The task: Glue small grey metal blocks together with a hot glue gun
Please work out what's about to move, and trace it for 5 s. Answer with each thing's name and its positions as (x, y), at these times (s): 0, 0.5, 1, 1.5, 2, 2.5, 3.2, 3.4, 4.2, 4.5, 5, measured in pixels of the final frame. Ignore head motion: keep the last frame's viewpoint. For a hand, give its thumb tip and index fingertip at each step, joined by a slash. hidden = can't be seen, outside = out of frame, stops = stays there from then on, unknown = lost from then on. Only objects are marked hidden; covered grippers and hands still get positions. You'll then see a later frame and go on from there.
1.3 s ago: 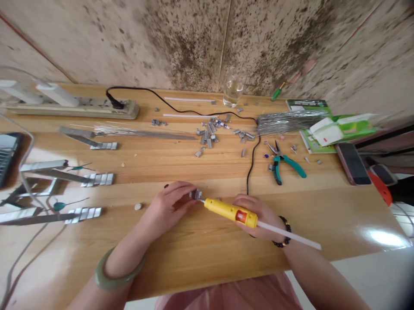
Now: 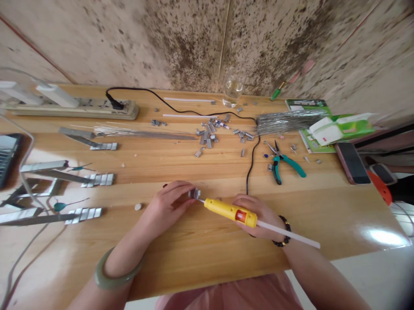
yellow hot glue gun: (231, 213) (235, 204) (235, 191) (250, 182) (252, 184) stops
small grey metal block: hidden (218, 206) (218, 206) (218, 206) (218, 204) (202, 193) stops
right hand: (235, 218)/(236, 218) (235, 210)/(235, 209) (241, 199)/(234, 184) (264, 192)/(252, 177) (223, 209)/(219, 209) (207, 196)/(202, 193) (206, 196)/(201, 194) (205, 196)/(201, 194) (209, 198)/(201, 189) (211, 199)/(207, 198) (209, 200)/(206, 198)

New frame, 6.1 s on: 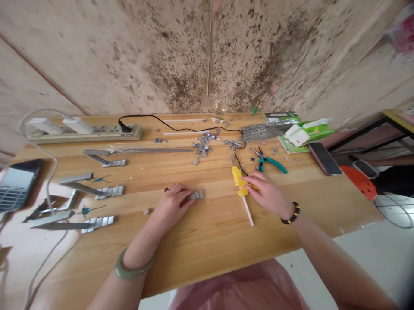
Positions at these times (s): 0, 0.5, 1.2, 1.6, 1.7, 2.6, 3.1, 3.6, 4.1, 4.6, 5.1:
strip of glued grey metal blocks: (197, 195) (196, 195) (196, 196) (197, 196) (196, 196) (186, 184) (190, 187) stops
left hand: (192, 197)/(195, 194) (193, 199)/(194, 190) (194, 199)/(196, 192) (195, 199)/(197, 192) (195, 198)/(197, 192) (185, 189)/(186, 182) (189, 190)/(190, 184) (188, 188)/(188, 184) (204, 202)/(209, 202) (200, 209)/(204, 208) (202, 206)/(206, 207)
right hand: (247, 185)/(240, 180) (254, 175)/(248, 171) (254, 177)/(249, 173) (254, 177)/(249, 173) (254, 177)/(248, 173) (255, 177)/(250, 174) (255, 177)/(249, 173) (256, 177)/(250, 174) (260, 180)/(254, 176) (260, 184)/(253, 181) (260, 185)/(253, 182)

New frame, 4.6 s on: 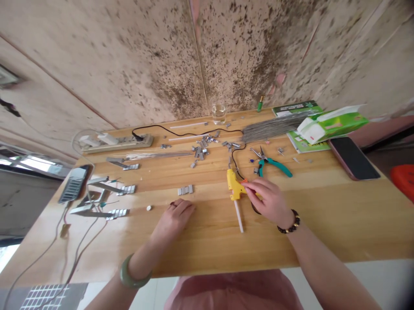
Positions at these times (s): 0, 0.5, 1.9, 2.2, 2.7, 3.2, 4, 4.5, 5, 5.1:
left hand: (190, 210)/(195, 210) (193, 208)/(198, 209) (198, 208)/(199, 210) (197, 213)/(197, 214) (180, 222)/(185, 221) (181, 216)/(187, 218) (181, 209)/(181, 214) (180, 213)/(182, 215) stops

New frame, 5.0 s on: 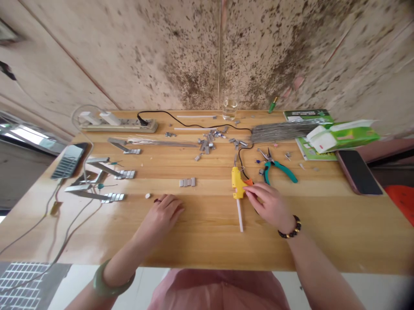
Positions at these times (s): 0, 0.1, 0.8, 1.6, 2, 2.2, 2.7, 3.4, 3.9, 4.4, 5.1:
small grey metal block: (198, 158) (198, 158) (198, 158) (197, 157) (199, 163) (205, 180) (228, 198) (233, 203) (224, 203) (206, 187) (207, 189)
left hand: (181, 206)/(183, 206) (179, 206)/(183, 208) (167, 187)/(170, 188) (194, 159)/(193, 160) (198, 163)/(199, 164) (203, 183)/(206, 175) (228, 197)/(228, 200) (234, 208)/(237, 203) (221, 210)/(228, 203) (204, 194)/(212, 189) (204, 196)/(211, 188)
right hand: (249, 193)/(243, 191) (249, 193)/(242, 191) (251, 192)/(243, 189) (249, 192)/(242, 190) (249, 192)/(242, 190) (248, 194)/(240, 192) (232, 210)/(229, 197) (235, 208)/(230, 199) (229, 207)/(223, 199) (211, 191)/(203, 181) (212, 194)/(204, 182)

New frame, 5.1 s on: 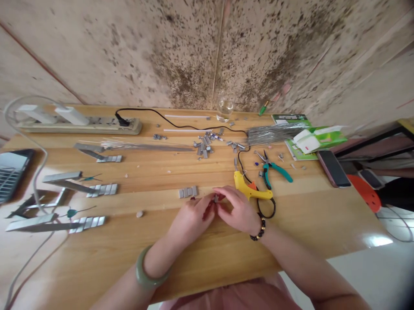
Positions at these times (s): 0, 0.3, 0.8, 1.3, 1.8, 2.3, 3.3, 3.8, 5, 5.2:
strip of glued grey metal blocks: (188, 192) (188, 192) (189, 192) (195, 197) (198, 201) (199, 203) (201, 205) (202, 205) (198, 202) (198, 201)
small grey metal block: (216, 199) (215, 201) (213, 204) (214, 208) (214, 208) (215, 207) (211, 203) stops
left hand: (210, 206)/(217, 196) (193, 194)/(192, 182) (184, 193)/(184, 192) (190, 200)/(191, 195) (194, 204)/(198, 200) (197, 207)/(200, 199) (198, 206)/(202, 203) (198, 206)/(201, 203) (199, 205)/(201, 196) (200, 204)/(202, 198)
right hand: (220, 204)/(212, 191) (217, 205)/(210, 198) (213, 207)/(217, 207) (214, 215)/(212, 206) (215, 211)/(211, 206) (215, 207)/(217, 203) (214, 208)/(207, 198) stops

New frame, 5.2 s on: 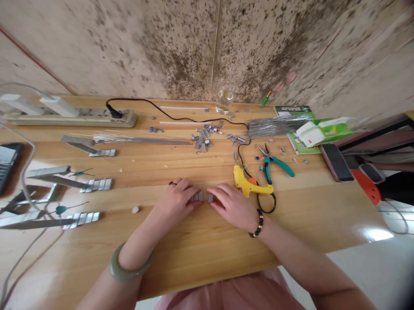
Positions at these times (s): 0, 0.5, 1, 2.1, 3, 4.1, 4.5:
left hand: (198, 200)/(200, 193) (203, 200)/(208, 190) (207, 199)/(211, 198) (205, 199)/(211, 201) (205, 199)/(212, 199) (205, 201)/(213, 199) (203, 198)/(209, 200)

